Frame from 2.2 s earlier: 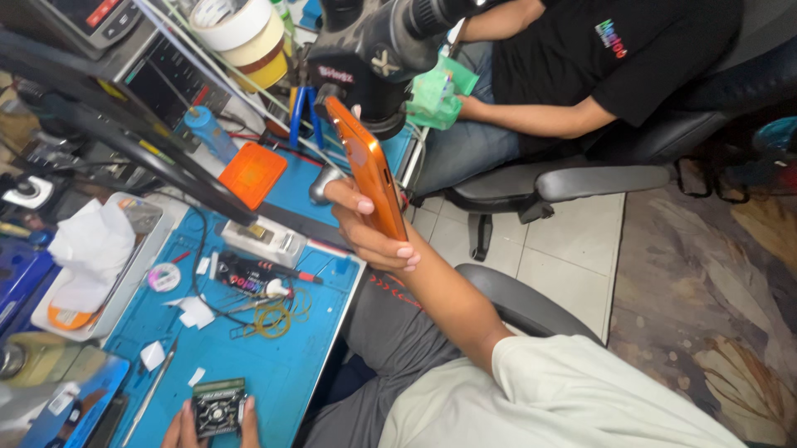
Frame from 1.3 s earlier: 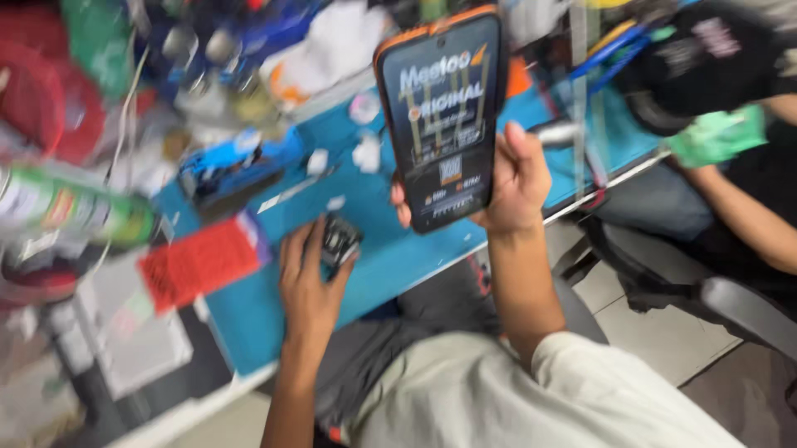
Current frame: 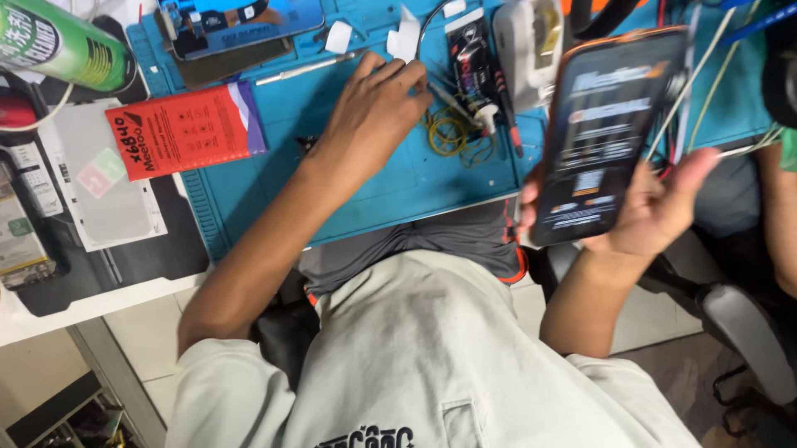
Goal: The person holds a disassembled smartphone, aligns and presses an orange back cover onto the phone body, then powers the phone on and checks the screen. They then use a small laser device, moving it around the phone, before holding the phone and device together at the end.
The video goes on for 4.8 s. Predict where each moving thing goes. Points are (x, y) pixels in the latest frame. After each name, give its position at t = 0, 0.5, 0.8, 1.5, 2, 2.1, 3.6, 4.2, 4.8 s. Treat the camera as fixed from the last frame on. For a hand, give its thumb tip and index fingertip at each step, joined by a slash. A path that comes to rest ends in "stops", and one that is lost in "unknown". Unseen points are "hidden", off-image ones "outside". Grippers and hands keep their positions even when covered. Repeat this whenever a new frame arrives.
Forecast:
orange smartphone: (606, 137) (533, 131) (521, 123) (474, 116) (444, 110) (435, 113) (414, 145) (399, 264) (383, 281)
SIM card tray: hidden hidden hidden (365, 138) (326, 86) (327, 79) (320, 147) (326, 267) (304, 303)
left hand: (409, 113)/(417, 106) (404, 117)/(415, 97) (391, 106)/(393, 97) (371, 122)/(347, 136) (313, 100)/(312, 91) (315, 103)/(307, 68) (306, 150)/(309, 131) (314, 268)/(310, 258) (284, 308)/(283, 302)
right hand: (731, 158)/(566, 134) (654, 117)/(500, 129) (640, 101)/(491, 121) (580, 80)/(443, 116) (547, 76)/(411, 113) (541, 80)/(406, 117) (513, 131)/(382, 132) (487, 266)/(376, 266) (470, 290)/(364, 277)

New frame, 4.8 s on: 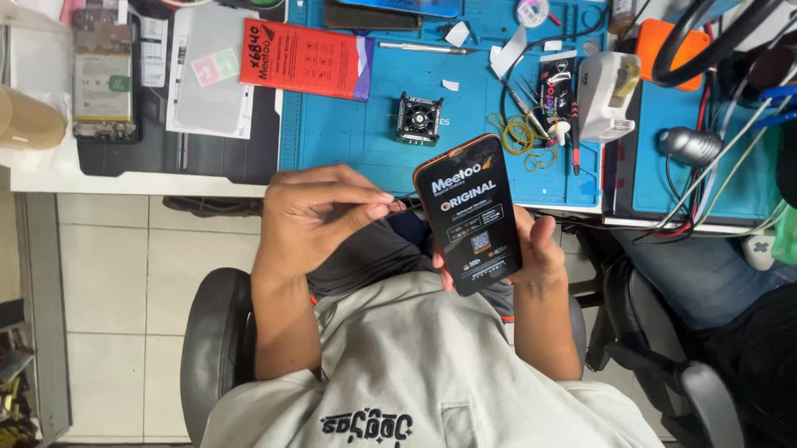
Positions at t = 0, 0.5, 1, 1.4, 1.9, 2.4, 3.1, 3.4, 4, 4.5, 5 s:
orange smartphone: (468, 214) (460, 169) (444, 146) (454, 143) (456, 146) (472, 138) (491, 143) (508, 139) (508, 143) (516, 145) (519, 148)
SIM card tray: (405, 203) (398, 148) (382, 123) (384, 132) (384, 126) (418, 93) (436, 116) (463, 92) (468, 89) (466, 89) (462, 101)
left hand: (382, 204)/(386, 196) (381, 157)/(379, 145) (373, 145)/(371, 116) (375, 135)/(377, 118) (374, 125)/(374, 107) (403, 103)/(408, 86) (425, 112)/(431, 98) (440, 98)/(450, 79) (459, 110)/(464, 72) (455, 109)/(444, 69) (444, 97)/(451, 83)
right hand: (560, 225)/(440, 215) (546, 167)/(435, 177) (527, 128)/(419, 148) (541, 132)/(433, 146) (546, 124)/(435, 147) (559, 124)/(445, 137) (581, 147)/(465, 147) (606, 142)/(482, 127) (605, 141)/(479, 136) (615, 148)/(488, 134) (623, 159)/(482, 140)

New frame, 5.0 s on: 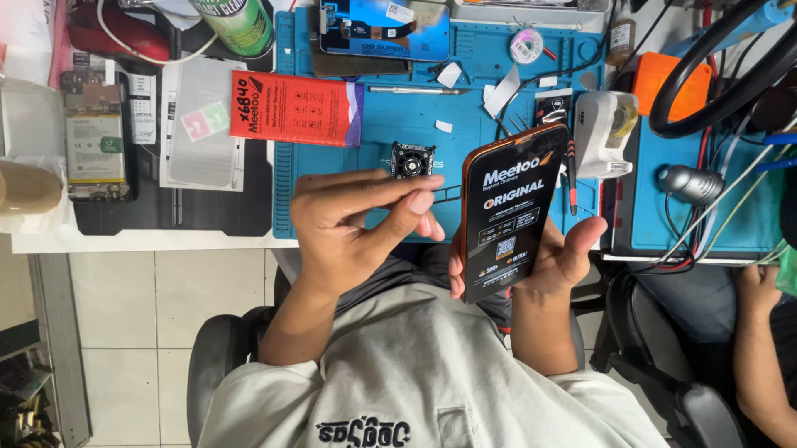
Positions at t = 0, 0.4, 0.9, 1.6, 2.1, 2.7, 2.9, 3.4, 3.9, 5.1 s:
orange smartphone: (511, 213) (499, 212) (467, 213) (379, 247) (400, 240) (419, 228) (423, 218) (486, 147) (675, 84) (698, 26)
left hand: (428, 191)/(436, 175) (424, 177)/(432, 170) (396, 186)/(408, 157) (304, 245)/(343, 186) (346, 221)/(383, 151) (392, 193)/(403, 141) (404, 163)/(407, 117) (421, 171)/(349, 36) (364, 194)/(337, 119) (651, 170)/(663, 141)
right hand: (616, 229)/(473, 204) (591, 237)/(472, 192) (541, 241)/(437, 209) (443, 232)/(357, 268) (476, 213)/(377, 251) (480, 186)/(403, 230) (488, 184)/(384, 212) (564, 180)/(425, 199) outside/(603, 47) (774, 85)/outside

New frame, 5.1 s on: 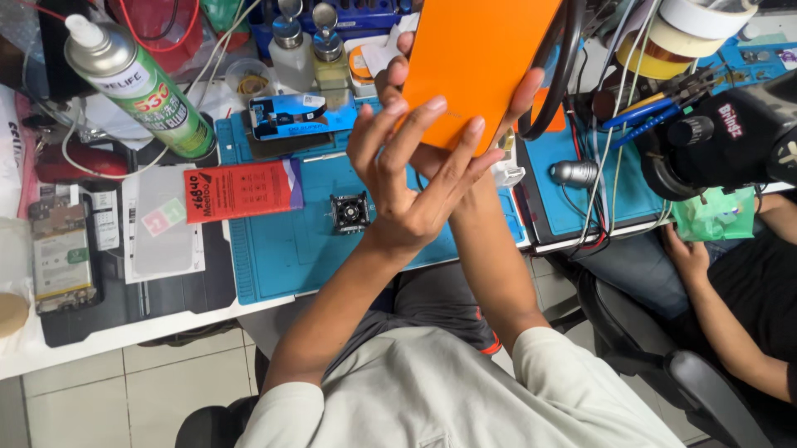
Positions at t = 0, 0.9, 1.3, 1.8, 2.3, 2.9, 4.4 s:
orange smartphone: (476, 56) (433, 65) (406, 70) (372, 103) (365, 154) (383, 164) (458, 146)
small green and black light device with fan: (350, 212) (350, 212) (350, 212) (350, 212) hidden hidden (333, 173)
left hand: (496, 152)/(481, 126) (424, 157)/(409, 135) (390, 155)/(384, 154) (334, 124)/(326, 110) (319, 142)/(323, 139) (278, 240)/(312, 216) (338, 198)/(333, 152)
right hand: (543, 80)/(419, 47) (451, 125)/(383, 62) (384, 137)/(392, 83) (345, 172)/(423, 117) (416, 155)/(343, 167) (432, 157)/(353, 178) (494, 153)/(425, 160)

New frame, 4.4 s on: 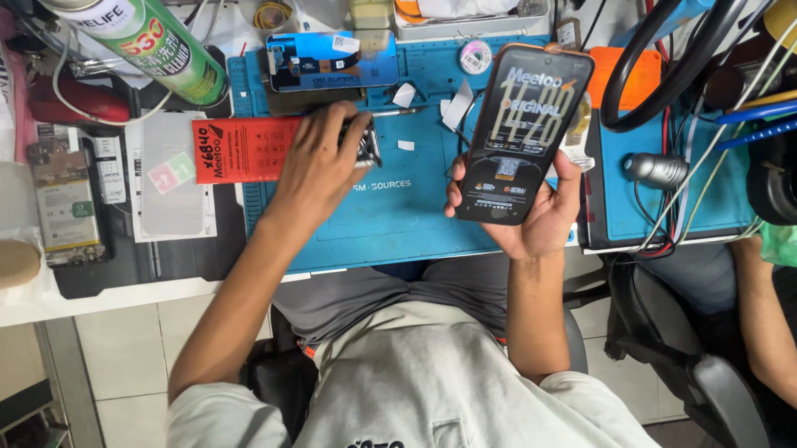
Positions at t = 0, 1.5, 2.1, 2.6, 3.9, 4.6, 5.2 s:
orange smartphone: (521, 134) (276, 199) (303, 210) (323, 203) (381, 224) (385, 223) (390, 194)
small green and black light device with fan: (361, 144) (351, 137) (425, 141) (461, 176) (514, 201) (516, 153) (478, 103)
left hand: (365, 171)/(363, 116) (221, 197)/(268, 140) (260, 205)/(316, 145) (253, 198)/(336, 144) (340, 202)/(365, 122) (337, 185)/(367, 122) (416, 216)/(416, 153)
right hand: (566, 150)/(475, 147) (368, 140)/(375, 115) (427, 162)/(440, 125) (498, 162)/(448, 136) (508, 257)/(526, 162) (494, 219)/(534, 108) (455, 155)/(477, 58)

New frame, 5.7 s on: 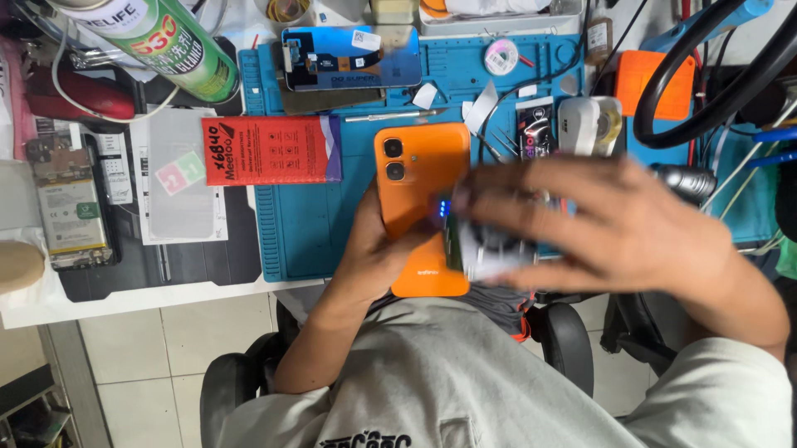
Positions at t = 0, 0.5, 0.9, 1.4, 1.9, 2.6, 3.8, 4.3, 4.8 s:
orange smartphone: (422, 209) (430, 198) (445, 213) (449, 201) (433, 207) (424, 177) (425, 190) (427, 190) (413, 176)
small green and black light device with fan: (483, 236) (503, 214) (512, 182) (459, 257) (505, 185) (538, 187) (512, 162) (485, 170) (435, 323)
left hand: (437, 218)/(439, 165) (420, 253)/(421, 162) (424, 231)/(440, 181) (421, 207)/(445, 204) (405, 200)/(428, 205) (384, 167)/(417, 159) (392, 209)/(431, 161) (406, 217)/(424, 164) (388, 193)/(422, 145)
right hand: (492, 268)/(471, 192) (502, 261)/(492, 187) (504, 218)/(507, 149) (477, 265)/(473, 220) (489, 206)/(546, 148) (526, 232)/(593, 134) (492, 200)/(561, 96) (470, 220)/(535, 126) (447, 357)/(444, 296)

